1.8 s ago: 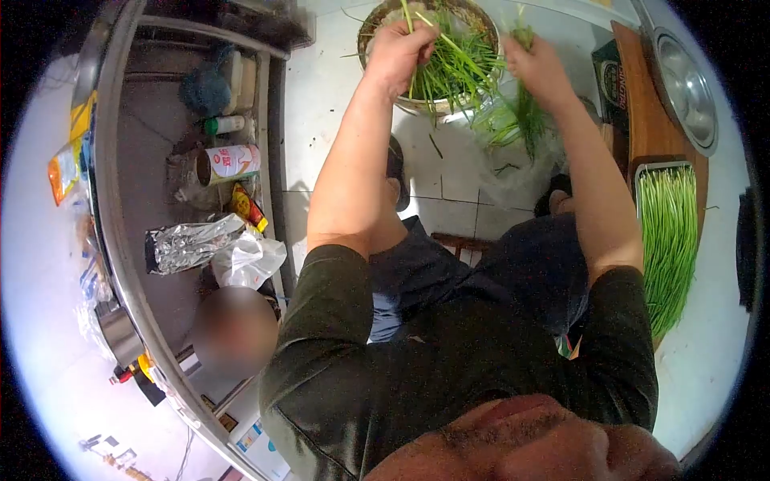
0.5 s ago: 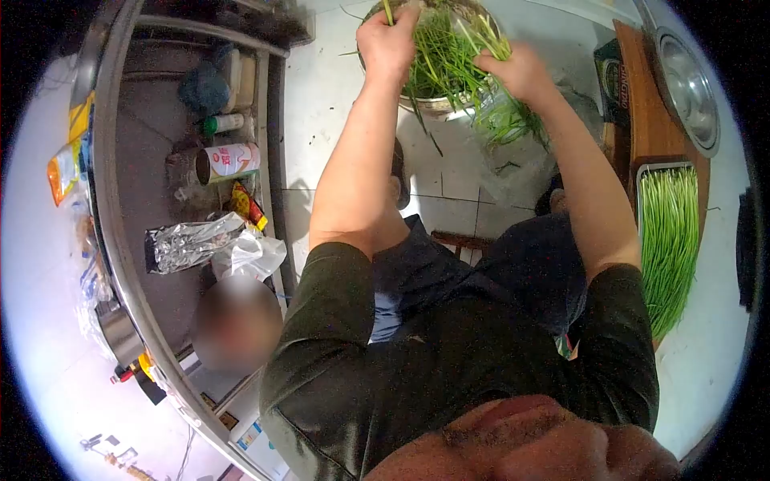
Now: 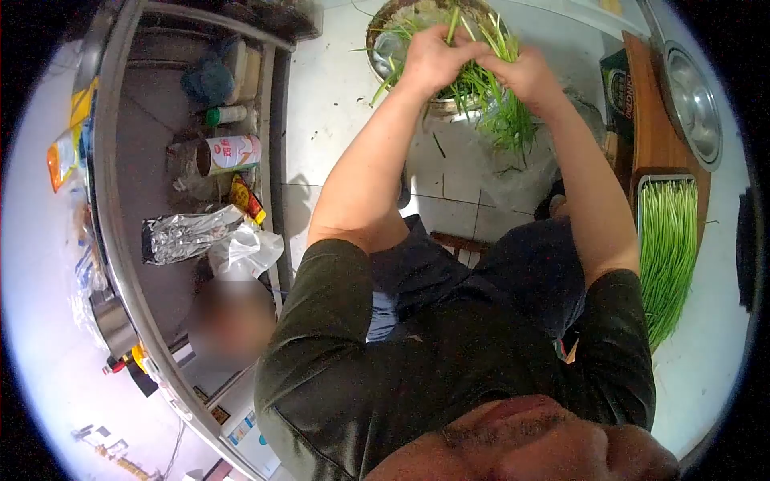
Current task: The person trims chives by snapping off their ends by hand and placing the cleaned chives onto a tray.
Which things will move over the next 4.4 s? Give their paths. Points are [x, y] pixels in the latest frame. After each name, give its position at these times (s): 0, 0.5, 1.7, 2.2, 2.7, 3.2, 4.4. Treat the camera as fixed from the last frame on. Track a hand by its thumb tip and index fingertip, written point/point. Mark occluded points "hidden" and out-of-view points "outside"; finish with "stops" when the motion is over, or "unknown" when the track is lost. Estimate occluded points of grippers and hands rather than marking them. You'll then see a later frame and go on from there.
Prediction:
left hand: [481, 49]/[466, 48] [465, 33]/[461, 45] [474, 57]/[463, 44] [470, 54]/[468, 44] [466, 57]/[466, 43] [462, 47]/[461, 40] [459, 38]/[454, 47]

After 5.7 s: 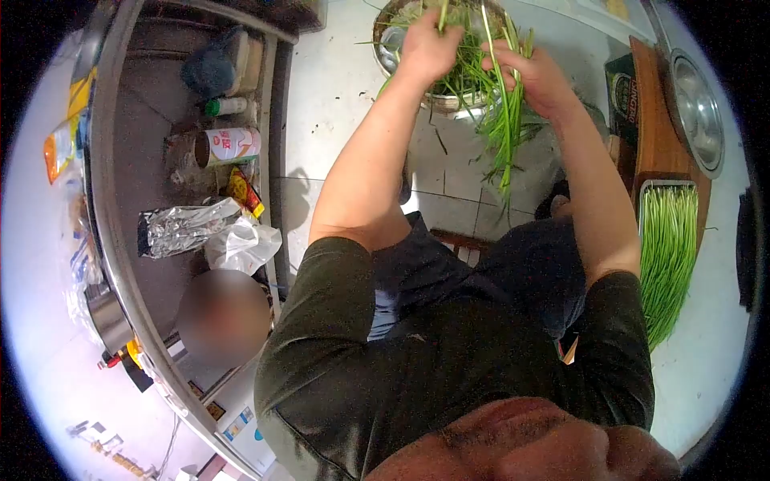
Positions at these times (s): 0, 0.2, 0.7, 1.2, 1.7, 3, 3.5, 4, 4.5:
large bunch of green chives: [509, 101] [508, 101] [505, 103] [505, 102] [503, 100] [509, 94] [508, 95] [518, 91] [529, 92]
small bunch of green chives: [440, 38] [443, 36] [451, 43] hidden hidden [453, 48] [462, 50] [471, 53] [460, 54]
left hand: [465, 27]/[454, 35] [464, 17]/[449, 24] [482, 32]/[474, 34] [471, 28]/[468, 37] [463, 20]/[459, 37] [479, 41]/[472, 50] [488, 56]/[474, 49] [495, 59]/[479, 55] [469, 25]/[455, 35]
right hand: [495, 52]/[482, 47] [494, 52]/[480, 47] [490, 55]/[474, 53] [485, 56]/[478, 63] [483, 65]/[479, 61] [497, 44]/[496, 40] [499, 44]/[496, 40] [499, 38]/[507, 50] [530, 30]/[531, 38]

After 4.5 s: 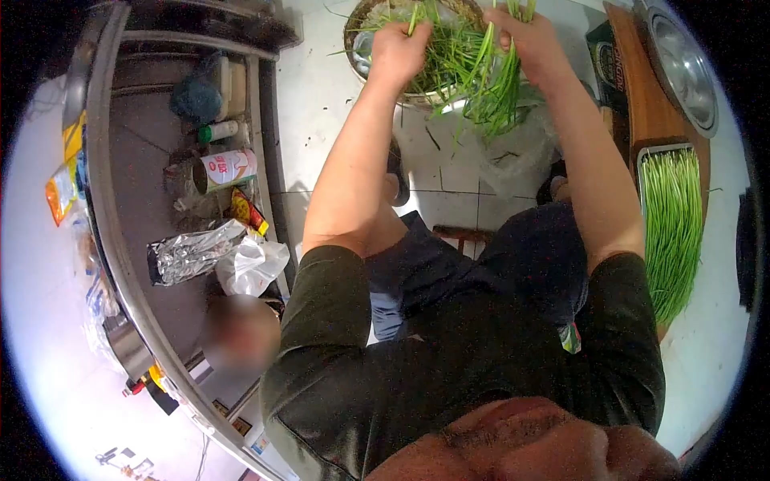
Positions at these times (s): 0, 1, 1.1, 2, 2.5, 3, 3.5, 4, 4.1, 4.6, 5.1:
large bunch of green chives: [502, 77] [484, 86] [485, 90] [488, 85] [524, 86] [498, 84] [493, 84] [509, 87] [502, 86] [487, 84] [489, 86]
small bunch of green chives: [426, 51] [433, 59] [431, 65] [435, 66] [432, 56] [432, 58] [429, 59] [407, 55] [419, 53] [427, 60] [420, 60]
left hand: [429, 19]/[419, 32] [430, 17]/[435, 26] [425, 16]/[431, 26] [457, 43]/[461, 44] [438, 30]/[436, 31] [460, 45]/[451, 48] [445, 28]/[442, 32] outside/[395, 5] [415, 7]/[413, 15] [444, 23]/[440, 29] [423, 28]/[421, 20]
right hand: [491, 13]/[495, 20] [459, 27]/[453, 37] [467, 21]/[456, 33] [476, 16]/[464, 29] [495, 10]/[498, 21] [458, 29]/[457, 36] [458, 33]/[459, 46] [475, 32]/[477, 41] [474, 34]/[474, 42] [455, 36]/[456, 40] [459, 39]/[455, 43]

